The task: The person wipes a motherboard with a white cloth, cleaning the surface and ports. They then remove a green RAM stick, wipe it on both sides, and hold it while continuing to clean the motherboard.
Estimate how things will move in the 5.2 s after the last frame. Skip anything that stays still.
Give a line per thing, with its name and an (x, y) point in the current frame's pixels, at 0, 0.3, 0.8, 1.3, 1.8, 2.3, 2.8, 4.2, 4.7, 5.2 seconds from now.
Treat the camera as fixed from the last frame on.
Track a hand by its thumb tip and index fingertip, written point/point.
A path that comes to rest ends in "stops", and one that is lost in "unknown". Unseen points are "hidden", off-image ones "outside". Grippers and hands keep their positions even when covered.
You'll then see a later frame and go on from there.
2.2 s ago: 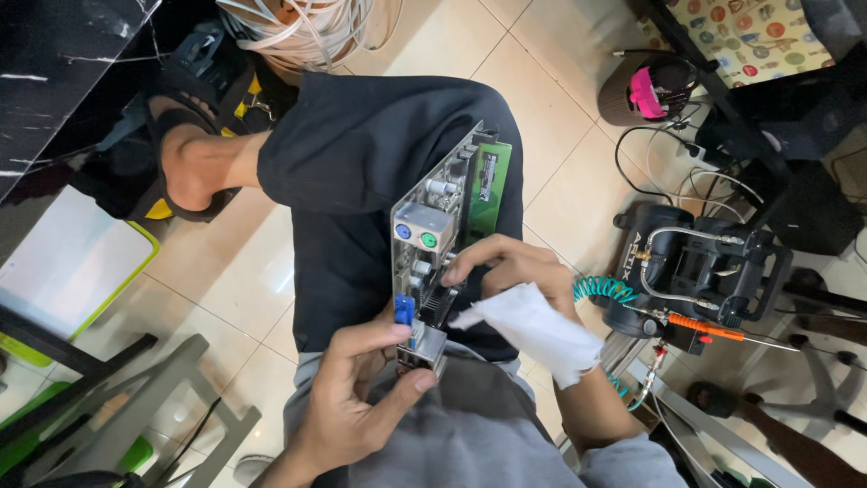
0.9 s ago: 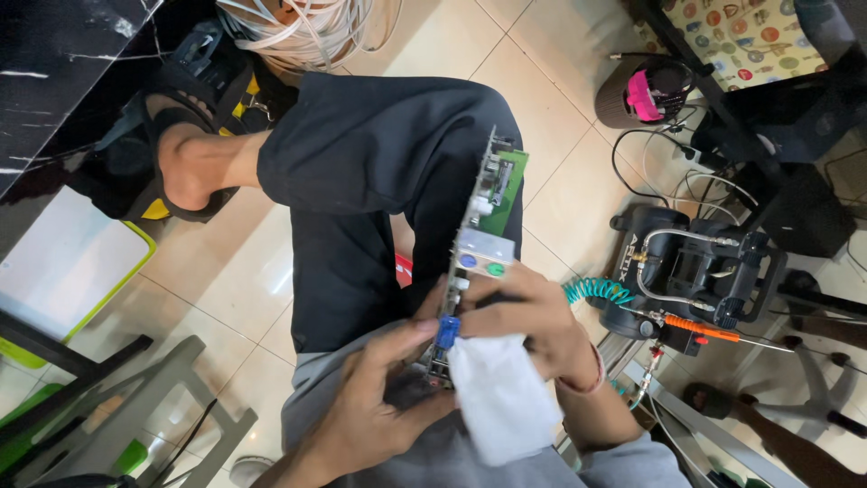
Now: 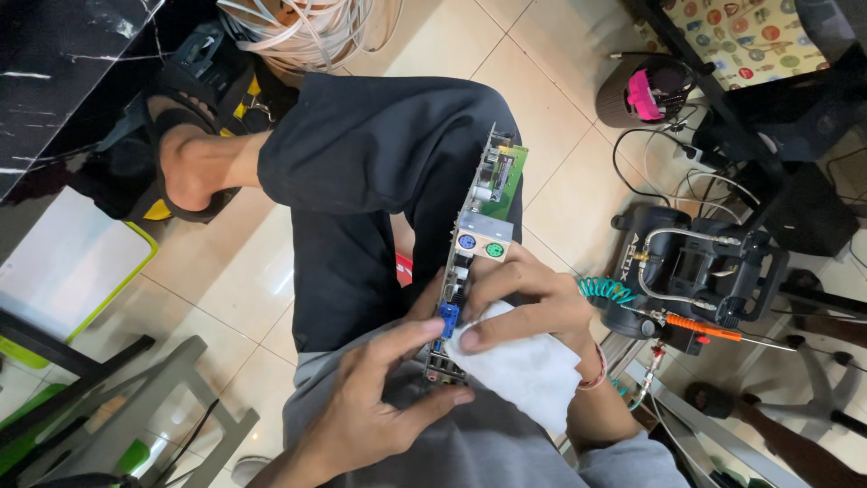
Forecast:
motherboard: (477, 251) (477, 251) (470, 254) (465, 253) (467, 255) (462, 255) (452, 252) (447, 260) stops
white cloth: (523, 366) (520, 360) (505, 363) (499, 363) (498, 369) (494, 365) (490, 364) (490, 377) (484, 389) (486, 391)
left hand: (464, 400)/(435, 327) (441, 366)/(443, 351) (426, 366)/(427, 348) (420, 362)/(423, 351) (420, 370)/(410, 338) (417, 364)/(421, 360) (414, 361)/(418, 346) (409, 368)/(417, 360) (404, 374)/(408, 354) (412, 373)/(407, 349)
right hand: (492, 350)/(466, 342) (478, 348)/(465, 330) (477, 345)/(464, 335) (462, 333)/(448, 317) (459, 340)/(453, 321) (462, 331)/(450, 319) (448, 329)/(441, 322) (443, 339)/(437, 327) (456, 358)/(428, 336) (448, 351)/(434, 339)

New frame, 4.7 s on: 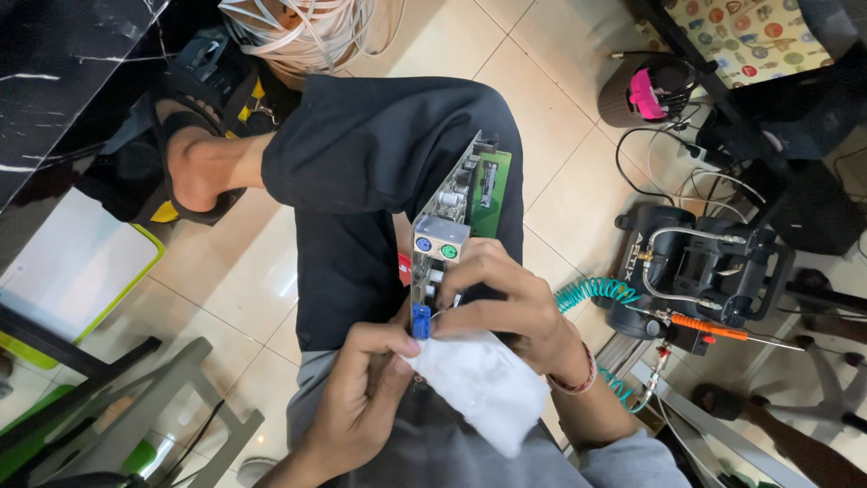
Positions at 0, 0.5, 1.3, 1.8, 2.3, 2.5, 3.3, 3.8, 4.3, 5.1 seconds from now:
motherboard: (448, 253) (448, 255) (451, 256) (453, 258) (458, 260) (461, 260) (468, 256) (466, 253) (473, 256) (466, 252)
white cloth: (484, 384) (485, 385) (537, 345) (537, 359) (516, 393) (501, 409) (545, 347) (553, 313) (538, 351) (501, 336)
left hand: (405, 369)/(409, 350) (412, 369)/(408, 346) (441, 388)/(405, 338) (440, 388)/(404, 340) (446, 385)/(412, 343) (445, 389)/(413, 340) (447, 380)/(420, 317) (446, 375)/(423, 314) (451, 383)/(431, 309) (445, 372)/(427, 301)
right hand: (454, 351)/(427, 330) (447, 345)/(434, 334) (481, 313)/(465, 311) (461, 335)/(446, 324) (453, 356)/(444, 334) (459, 361)/(450, 338) (461, 322)/(459, 314) (498, 292)/(485, 279) (479, 295)/(464, 279) (453, 274)/(449, 264)

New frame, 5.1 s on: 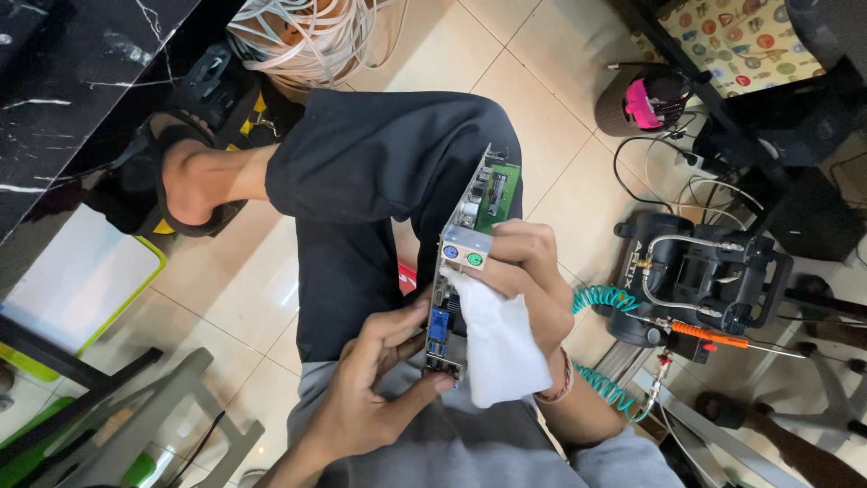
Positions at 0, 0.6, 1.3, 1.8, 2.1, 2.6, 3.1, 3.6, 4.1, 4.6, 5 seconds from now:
white cloth: (499, 342) (550, 318) (545, 305) (518, 323) (492, 328) (476, 331) (558, 288) (468, 324) (547, 316) (548, 311) (541, 318)
left hand: (445, 378)/(426, 308) (447, 379)/(429, 307) (436, 371)/(413, 290) (439, 371)/(422, 290) (444, 374)/(431, 294) (439, 373)/(422, 293) (438, 374)/(422, 295) (445, 378)/(430, 296) (438, 375)/(426, 301) (437, 374)/(428, 305) (442, 379)/(424, 314)
right hand: (451, 280)/(447, 271) (477, 273)/(470, 266) (487, 259)/(477, 249) (465, 265)/(463, 259) (469, 267)/(483, 259) (451, 271)/(445, 264) (497, 249)/(502, 239) (450, 277)/(451, 264) (532, 251)/(523, 236) (475, 297)/(462, 246) (459, 295)/(464, 263)

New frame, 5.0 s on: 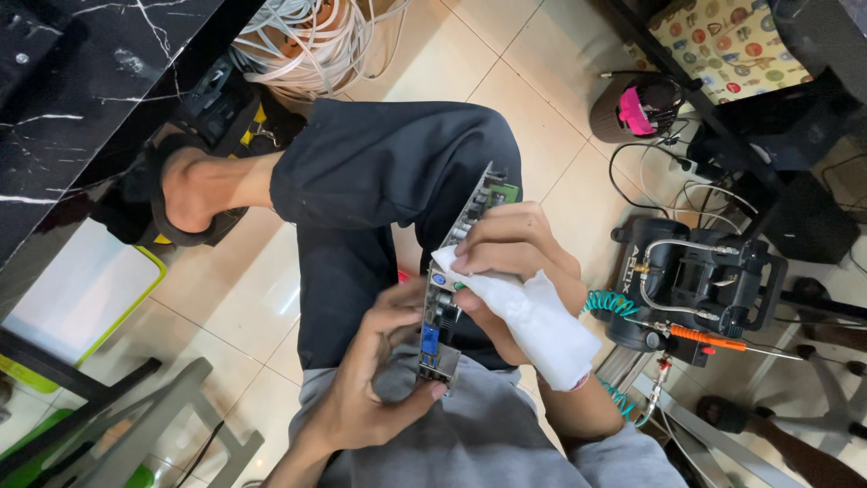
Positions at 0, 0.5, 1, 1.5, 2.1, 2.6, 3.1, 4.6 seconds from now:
motherboard: (457, 275) (426, 278) (438, 311) (439, 320) (435, 320) (422, 313) (413, 310) (406, 312)
white cloth: (536, 319) (554, 291) (612, 305) (611, 325) (612, 327) (603, 330) (576, 347) (453, 431)
left hand: (442, 382)/(423, 317) (396, 316)/(372, 288) (377, 337)/(370, 291) (376, 346)/(366, 300) (366, 344)/(366, 298) (353, 333)/(352, 278) (354, 342)/(345, 288) (361, 374)/(341, 322)
right hand: (457, 298)/(461, 267) (504, 257)/(491, 247) (552, 272)/(543, 260) (547, 283)/(535, 273) (547, 289)/(535, 274) (532, 290)/(518, 280) (507, 316)/(497, 300) (411, 372)/(394, 366)

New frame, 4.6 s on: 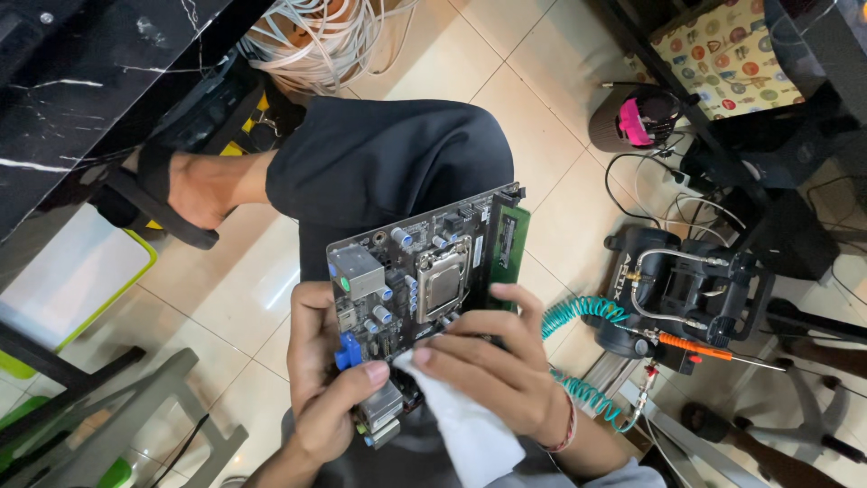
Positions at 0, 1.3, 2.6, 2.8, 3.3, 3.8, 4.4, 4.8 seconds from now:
motherboard: (423, 305) (419, 297) (406, 283) (405, 283) (397, 279) stops
white cloth: (467, 426) (456, 406) (550, 395) (531, 404) (456, 387) (484, 368) (487, 365) (501, 345)
left hand: (377, 365)/(356, 313) (373, 349)/(352, 300) (328, 306)/(327, 265) (330, 317)/(327, 271) (347, 336)/(321, 287) (357, 332)/(326, 281) (368, 317)/(333, 284) (365, 322)/(333, 288)
right hand: (426, 366)/(409, 359) (428, 357)/(405, 343) (515, 338)/(520, 347) (487, 331)/(477, 327) (439, 334)/(437, 319) (451, 334)/(449, 322) (444, 341)/(449, 322) (458, 320)/(465, 309)

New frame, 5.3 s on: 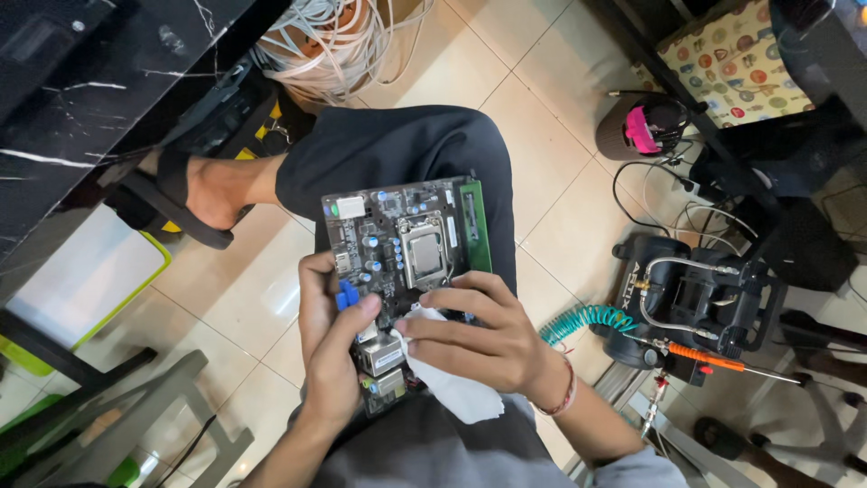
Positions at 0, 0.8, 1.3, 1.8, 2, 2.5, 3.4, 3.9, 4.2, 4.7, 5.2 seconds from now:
motherboard: (409, 287) (433, 302) (432, 303) (428, 298) (419, 293) (408, 281) (391, 289) (384, 280) (383, 274) (389, 267) (401, 265)
white cloth: (455, 380) (466, 399) (543, 382) (470, 394) (507, 381) (588, 367) (499, 405) (491, 425) (505, 422) (436, 428) (444, 426)
left hand: (374, 297)/(358, 270) (382, 300)/(374, 272) (388, 303)/(379, 269) (365, 286)/(365, 262) (362, 286)/(358, 260) (333, 289)/(329, 260) (336, 381)/(276, 288) (331, 356)/(284, 283) (331, 346)/(287, 292) (342, 334)/(304, 286) (354, 295)/(330, 250)
right hand: (422, 347)/(417, 350) (422, 365)/(416, 368) (467, 359)/(458, 346) (452, 352)/(449, 343) (489, 342)/(481, 329) (516, 339)/(528, 327) (492, 356)/(490, 353) (471, 377)/(466, 378) (484, 370)/(476, 368) (439, 391)/(437, 375) (459, 394)/(450, 356)

